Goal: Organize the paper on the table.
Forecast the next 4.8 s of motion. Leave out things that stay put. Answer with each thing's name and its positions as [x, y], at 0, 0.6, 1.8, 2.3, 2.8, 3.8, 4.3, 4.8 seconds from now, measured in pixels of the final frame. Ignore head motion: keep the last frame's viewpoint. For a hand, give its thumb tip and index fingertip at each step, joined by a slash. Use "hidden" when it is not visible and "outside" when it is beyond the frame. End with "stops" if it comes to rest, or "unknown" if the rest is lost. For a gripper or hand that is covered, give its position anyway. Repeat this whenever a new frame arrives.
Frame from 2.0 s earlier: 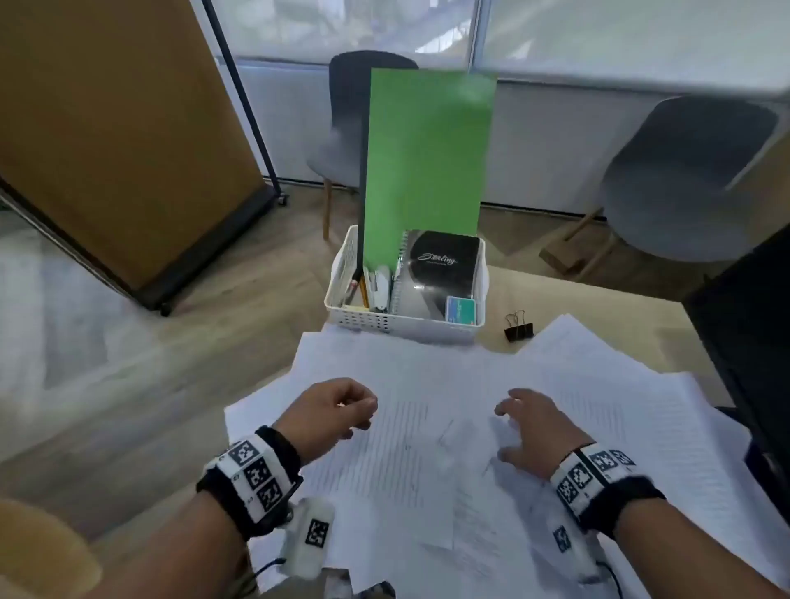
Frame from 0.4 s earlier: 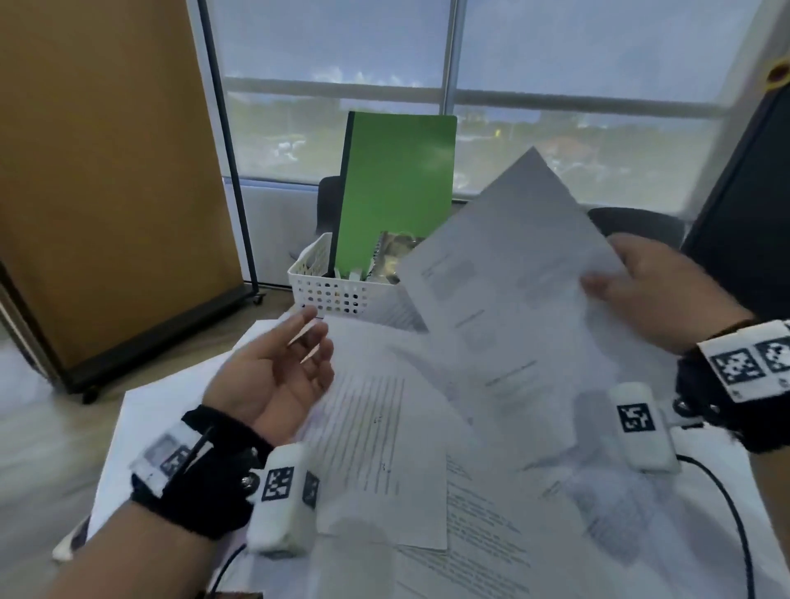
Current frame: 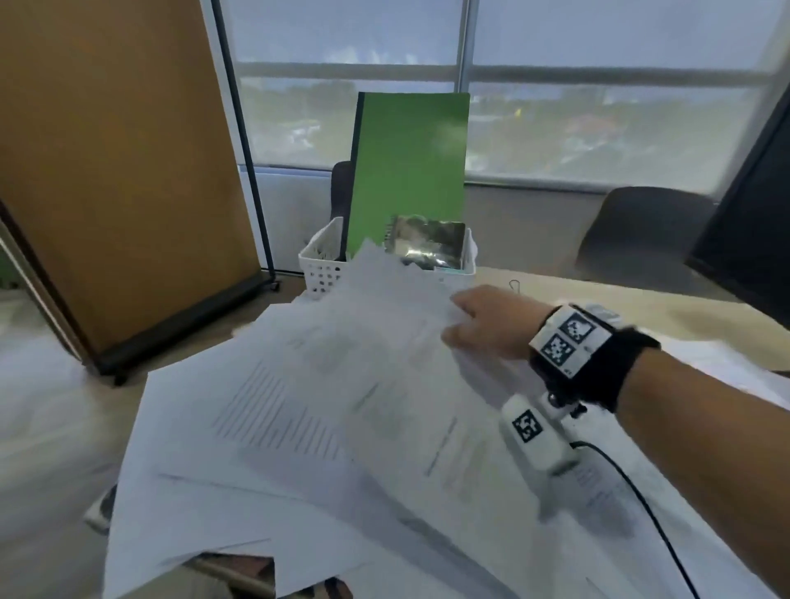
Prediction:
stack of printed white paper sheets: hidden hidden hidden hidden hidden [365, 347] [313, 385] hidden

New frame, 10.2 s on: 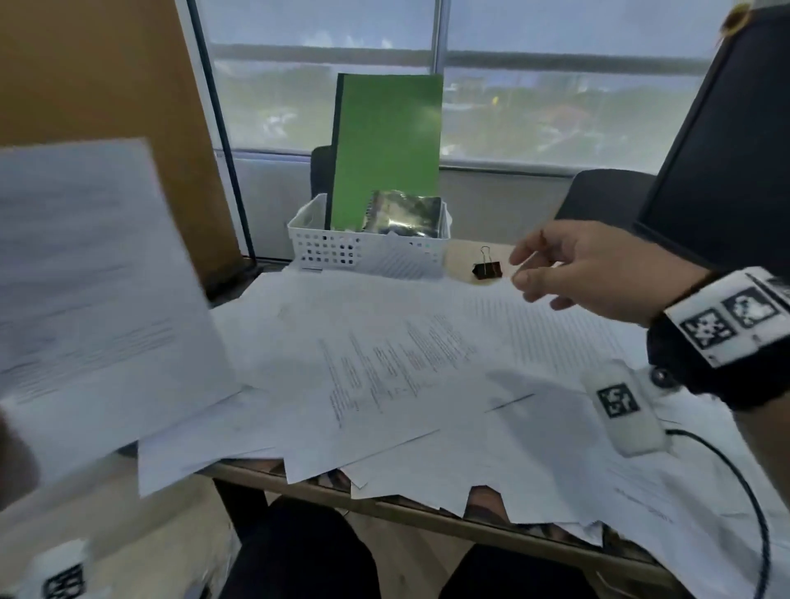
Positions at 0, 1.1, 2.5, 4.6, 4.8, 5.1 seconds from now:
stack of printed white paper sheets: hidden hidden hidden [449, 279] [479, 269] [460, 206]

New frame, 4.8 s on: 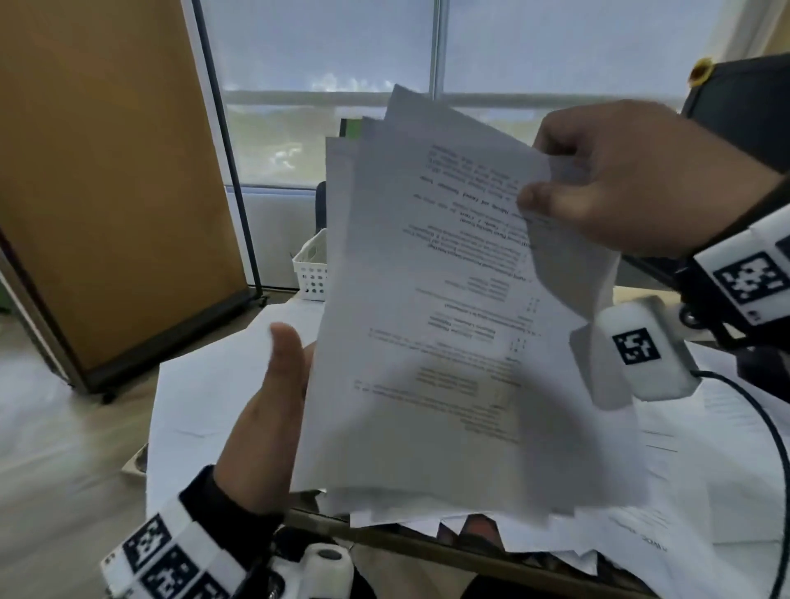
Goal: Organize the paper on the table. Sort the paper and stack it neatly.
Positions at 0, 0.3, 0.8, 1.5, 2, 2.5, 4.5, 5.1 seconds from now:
stack of printed white paper sheets: [463, 309] [445, 252] [461, 310] [478, 338] [478, 312] hidden hidden hidden
left hand: [301, 322]/[372, 364] [350, 336]/[374, 309] [355, 344]/[357, 319] [382, 383]/[372, 339] [387, 371]/[385, 336] unknown
right hand: [520, 193]/[553, 190] [560, 109]/[655, 37] [565, 318]/[546, 310] [548, 378]/[550, 336] [555, 343]/[555, 304] unknown

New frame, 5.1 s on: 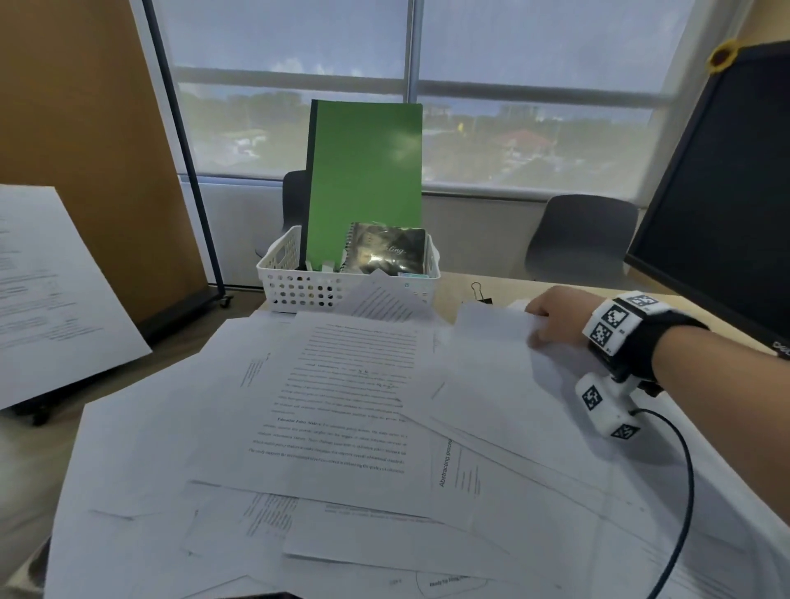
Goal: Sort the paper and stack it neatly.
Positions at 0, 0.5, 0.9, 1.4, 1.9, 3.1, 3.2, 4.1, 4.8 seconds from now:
stack of printed white paper sheets: hidden hidden [461, 216] [473, 314] [460, 358] hidden hidden hidden hidden

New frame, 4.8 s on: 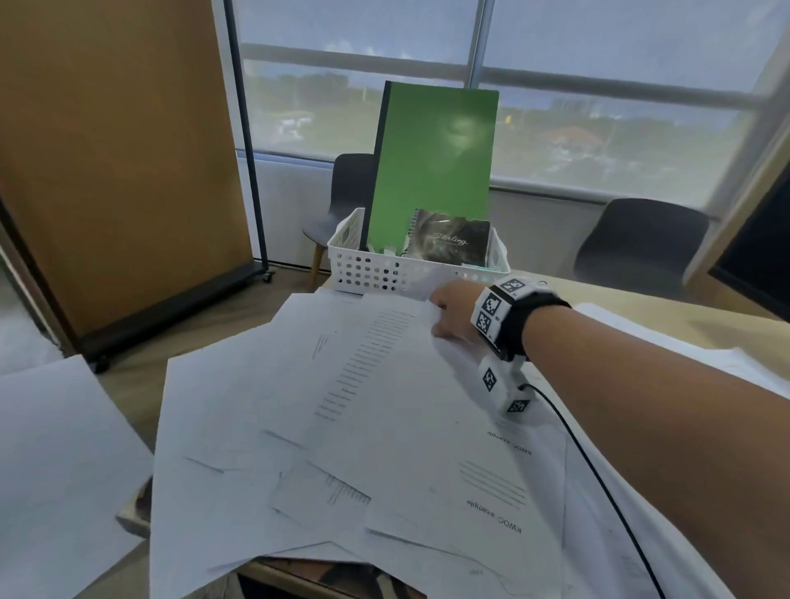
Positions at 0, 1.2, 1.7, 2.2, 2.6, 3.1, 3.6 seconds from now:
stack of printed white paper sheets: hidden hidden hidden hidden [618, 348] [562, 247] [628, 258]

